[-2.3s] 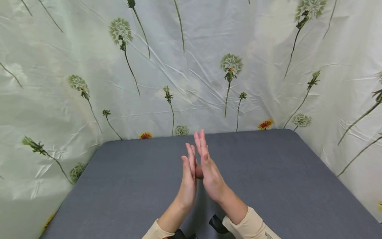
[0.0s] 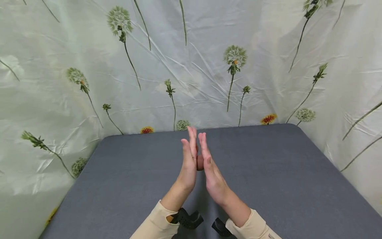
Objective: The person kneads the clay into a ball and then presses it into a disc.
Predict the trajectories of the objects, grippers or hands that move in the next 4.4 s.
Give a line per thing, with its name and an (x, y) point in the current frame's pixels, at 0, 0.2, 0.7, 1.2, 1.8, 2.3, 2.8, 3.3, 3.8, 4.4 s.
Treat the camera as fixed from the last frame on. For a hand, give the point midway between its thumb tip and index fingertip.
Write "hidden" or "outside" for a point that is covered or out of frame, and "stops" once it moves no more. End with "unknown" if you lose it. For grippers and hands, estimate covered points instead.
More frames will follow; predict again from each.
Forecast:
left hand: (184, 132) (187, 137) (182, 133) (183, 127) (188, 132) (188, 138) (193, 143) (192, 140) (183, 133) (180, 134)
right hand: (205, 142) (207, 135) (201, 141) (210, 137) (211, 140) (209, 132) (208, 130) (207, 132) (197, 139) (199, 139)

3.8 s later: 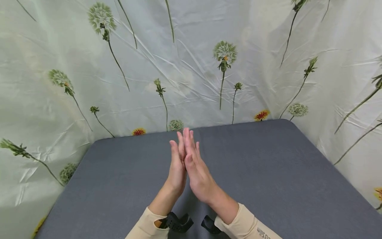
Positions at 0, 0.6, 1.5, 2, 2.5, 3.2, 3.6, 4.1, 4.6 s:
brown clay ball: (191, 163) (185, 163) (193, 162) (192, 162) (185, 161) (183, 164) (188, 163) (191, 163) (188, 166)
left hand: (173, 134) (169, 135) (177, 144) (179, 142) (171, 132) (170, 135) (171, 138) (176, 143) (176, 137)
right hand: (186, 140) (189, 140) (192, 132) (194, 136) (188, 146) (184, 146) (191, 140) (191, 134) (189, 146)

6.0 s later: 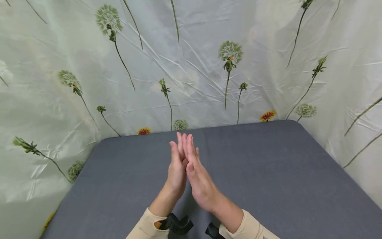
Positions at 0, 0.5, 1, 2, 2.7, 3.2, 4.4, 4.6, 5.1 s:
left hand: (175, 135) (172, 131) (177, 137) (181, 136) (184, 140) (178, 135) (174, 133) (176, 133) (168, 133)
right hand: (188, 147) (193, 148) (197, 141) (192, 147) (196, 138) (198, 148) (198, 144) (196, 147) (199, 143)

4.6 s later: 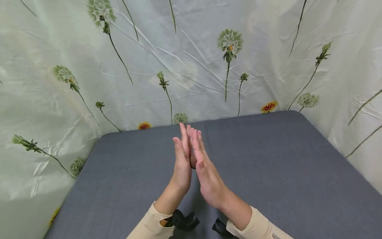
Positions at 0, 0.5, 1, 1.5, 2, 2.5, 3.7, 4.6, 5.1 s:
left hand: (175, 129) (166, 129) (177, 140) (181, 137) (175, 127) (175, 132) (185, 141) (175, 134) (182, 143)
right hand: (195, 143) (198, 139) (196, 127) (197, 131) (195, 143) (198, 139) (198, 134) (201, 138) (202, 131)

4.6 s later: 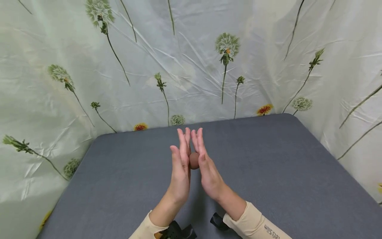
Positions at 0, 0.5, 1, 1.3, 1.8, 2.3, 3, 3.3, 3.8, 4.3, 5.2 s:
brown clay ball: (195, 161) (198, 162) (195, 162) (198, 165) (198, 165) (199, 166) (199, 165) (190, 165) (192, 164) (189, 165) (204, 165)
left hand: (173, 134) (180, 144) (176, 137) (179, 145) (183, 150) (185, 145) (184, 148) (176, 136) (174, 139) (172, 134) (179, 139)
right hand: (199, 139) (200, 132) (201, 137) (202, 136) (196, 138) (199, 140) (198, 138) (194, 153) (195, 144) (187, 159) (200, 163)

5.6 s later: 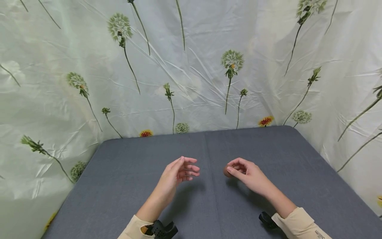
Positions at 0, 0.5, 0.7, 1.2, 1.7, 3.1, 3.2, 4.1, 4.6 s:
brown clay ball: (229, 171) (248, 178) (249, 178) (252, 180) (251, 185) hidden hidden hidden hidden
left hand: (190, 159) (179, 169) (179, 169) (173, 165) (169, 164) (171, 147) (172, 150) (172, 151) (165, 151)
right hand: (226, 169) (245, 175) (246, 176) (246, 172) (246, 185) (216, 163) (216, 163) (216, 160) (217, 166)

